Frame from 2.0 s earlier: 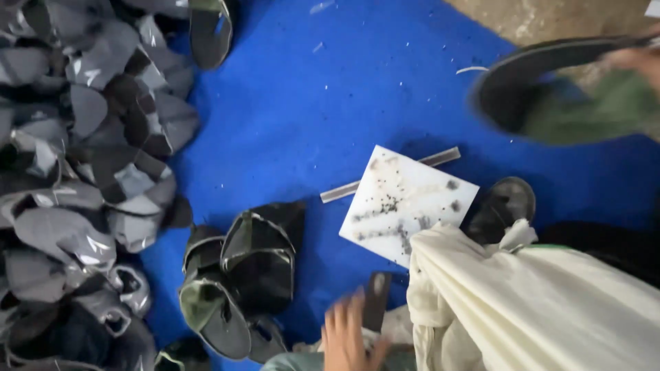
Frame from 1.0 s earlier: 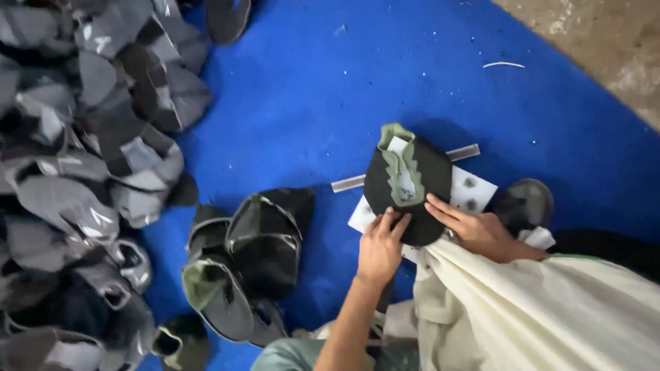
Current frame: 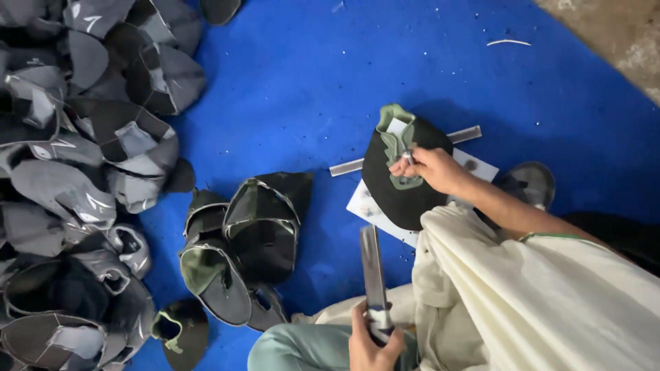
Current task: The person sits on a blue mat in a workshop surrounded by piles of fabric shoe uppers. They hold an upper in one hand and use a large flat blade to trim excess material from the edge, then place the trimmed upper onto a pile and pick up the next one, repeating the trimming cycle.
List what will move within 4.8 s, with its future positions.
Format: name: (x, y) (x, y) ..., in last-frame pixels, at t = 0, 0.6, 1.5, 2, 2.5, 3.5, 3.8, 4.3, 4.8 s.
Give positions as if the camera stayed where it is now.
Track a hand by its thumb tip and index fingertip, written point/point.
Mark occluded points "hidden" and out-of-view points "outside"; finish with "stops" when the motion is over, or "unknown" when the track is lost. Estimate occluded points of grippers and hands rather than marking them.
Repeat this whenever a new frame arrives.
flat metal blade with wrapped handle: (375, 283) (380, 230) (359, 217) (384, 218) (396, 184) (361, 235) (308, 253) (356, 227) (383, 211)
small metal hole punch: (408, 159) (410, 169) (410, 140) (414, 140) (416, 133) (421, 120) (388, 158) (390, 138) hidden
left hand: (397, 326)/(372, 299) (403, 266)/(384, 259) (396, 260)/(375, 252) (406, 250)/(388, 244) (405, 231)/(383, 217) (386, 268)/(368, 267) (369, 293)/(337, 282) (386, 266)/(369, 264) (394, 256)/(375, 256)
right hand: (408, 164)/(405, 166) (411, 164)/(404, 164) (407, 136)/(402, 139) (408, 134)/(401, 135) (403, 138)/(395, 135) (411, 122)/(406, 123) (384, 167)/(380, 169) (383, 156)/(382, 159) (389, 167)/(379, 162)

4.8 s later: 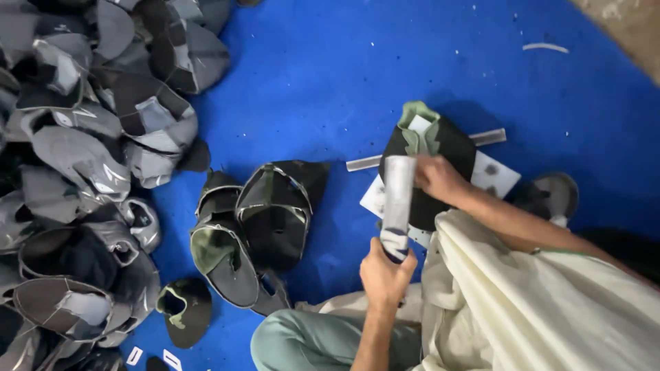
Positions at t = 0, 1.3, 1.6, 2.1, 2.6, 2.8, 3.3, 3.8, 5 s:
black shoe upper with green trim: (428, 165) (428, 165) (428, 165) (428, 165) (247, 161) (159, 251) stops
flat metal blade with wrapped handle: (397, 208) (382, 201) (297, 299) (381, 279) (390, 277) stops
small metal hole punch: hidden (415, 115) (409, 116) (497, 98) (521, 112) (502, 139) (525, 167) (476, 254) (531, 155)
white square cutting board: (435, 190) (435, 190) (435, 190) (435, 190) (435, 190) (440, 174) (453, 179) (453, 198) (464, 189)
narrow metal strip: (426, 150) (426, 150) (426, 150) (426, 150) (426, 150) (425, 142) (445, 152) (450, 171) (457, 154)
left hand: (407, 253)/(388, 251) (406, 234)/(385, 231) (390, 225)/(363, 210) (384, 269)/(360, 257) (343, 181)/(318, 179) (380, 182)/(354, 159) (402, 182)/(392, 162) (482, 282)/(476, 250) (408, 182)/(379, 155)
right hand: (408, 164)/(398, 158) (407, 117)/(400, 118) (408, 119)/(404, 120) (489, 96)/(480, 96) (495, 118)/(494, 108) (485, 148)/(496, 132) (507, 172)/(524, 160) (475, 295)/(470, 286) (512, 168)/(528, 151)

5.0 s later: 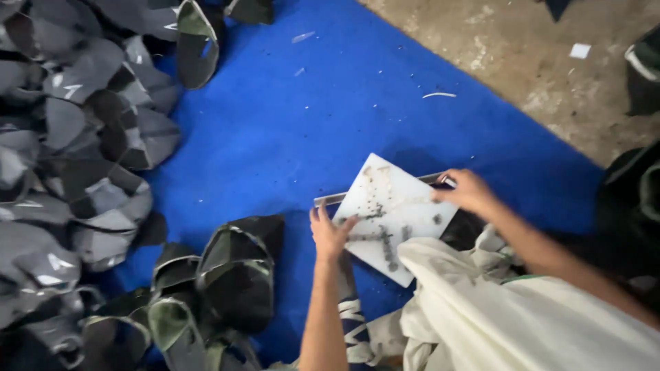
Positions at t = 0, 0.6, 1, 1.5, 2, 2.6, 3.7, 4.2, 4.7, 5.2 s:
black shoe upper with green trim: hidden hidden hidden (355, 217) (384, 146) (379, 194) stops
flat metal blade with wrapped handle: (350, 307) (350, 307) (350, 307) (350, 307) (350, 307) (350, 307) (345, 265) (366, 252) (323, 323) (294, 272)
small metal hole punch: (450, 181) (524, 104) (473, 163) (399, 249) hidden hidden (384, 191) (397, 172) (385, 190) (382, 168)
white square cutting board: (393, 217) (419, 204) (386, 210) stops
left hand: (354, 220)/(325, 200) (360, 248)/(333, 228) unknown
right hand: (438, 194)/(448, 179) (524, 112)/(523, 115) unknown

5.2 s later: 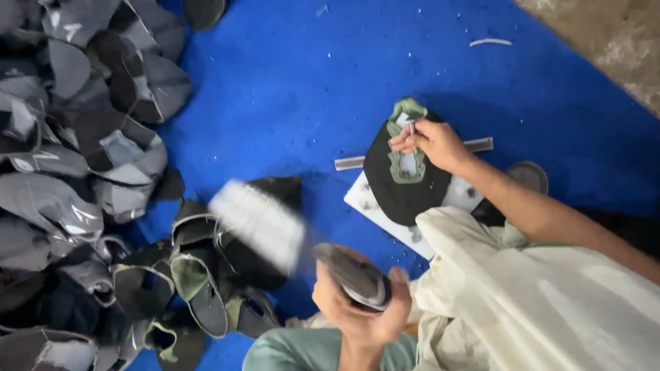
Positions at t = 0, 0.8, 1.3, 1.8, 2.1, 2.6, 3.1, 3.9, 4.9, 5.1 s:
flat metal blade with wrapped handle: (309, 253) (394, 178) (302, 214) (354, 226) (309, 247) (359, 216) (372, 222) (333, 205) (378, 162) (351, 242)
small metal hole punch: (411, 132) (413, 118) (414, 109) (424, 109) (388, 149) (394, 136) (388, 158) (391, 124) (427, 94) (435, 87)
left hand: (396, 262)/(364, 251) (404, 227)/(381, 218) (395, 233)/(365, 225) (383, 262)/(364, 257) (375, 281)/(339, 272) (390, 258)/(370, 252) (391, 251)/(372, 245) (379, 246)/(357, 241) (390, 217)/(364, 207) (379, 293)/(349, 277)
right hand: (409, 133)/(403, 136) (408, 136)/(402, 131) (408, 110)/(407, 112) (411, 113)/(408, 113) (386, 157)/(381, 160) (387, 148)/(384, 149) (385, 156)/(381, 153) (387, 119)/(384, 124) (383, 127)/(380, 122) (436, 87)/(427, 91)

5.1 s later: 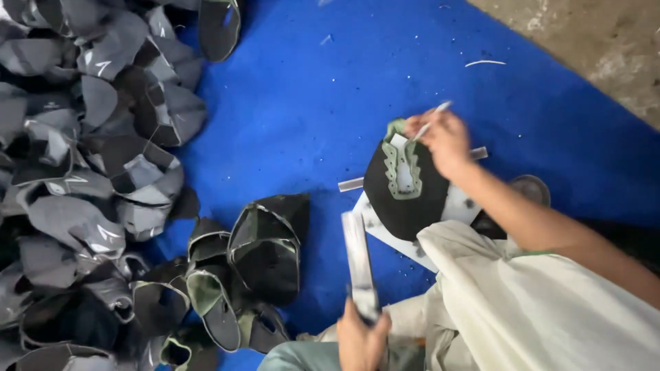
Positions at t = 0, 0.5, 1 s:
black shoe upper with green trim: (405, 182) (403, 173) (193, 341)
flat metal blade with wrapped handle: (360, 268) (385, 274) (384, 295)
small metal hole punch: (431, 122) (451, 149) (425, 189)
left hand: (388, 319)/(359, 303) (388, 171)/(364, 169) (382, 314)/(370, 301)
right hand: (432, 121)/(424, 125) (450, 135)/(440, 142) (416, 203)/(404, 206)

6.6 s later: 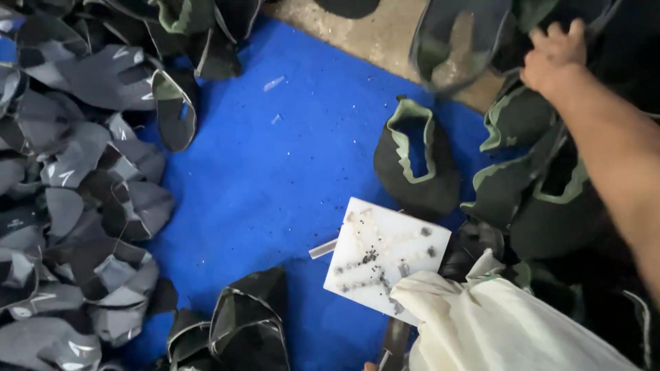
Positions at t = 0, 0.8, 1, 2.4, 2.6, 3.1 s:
black shoe upper with green trim: (415, 160) (415, 160) (415, 160) (361, 255) (343, 190) (367, 237)
black shoe upper with green lining: (460, 41) (557, 59) (471, 69) stops
small metal hole punch: hidden (376, 338) hidden (384, 240) hidden hidden
right hand: (521, 69)/(528, 55) (526, 120)/(541, 106) (420, 185)/(427, 179) (378, 253)/(361, 234) (358, 192)/(366, 177) (418, 261)/(388, 244)

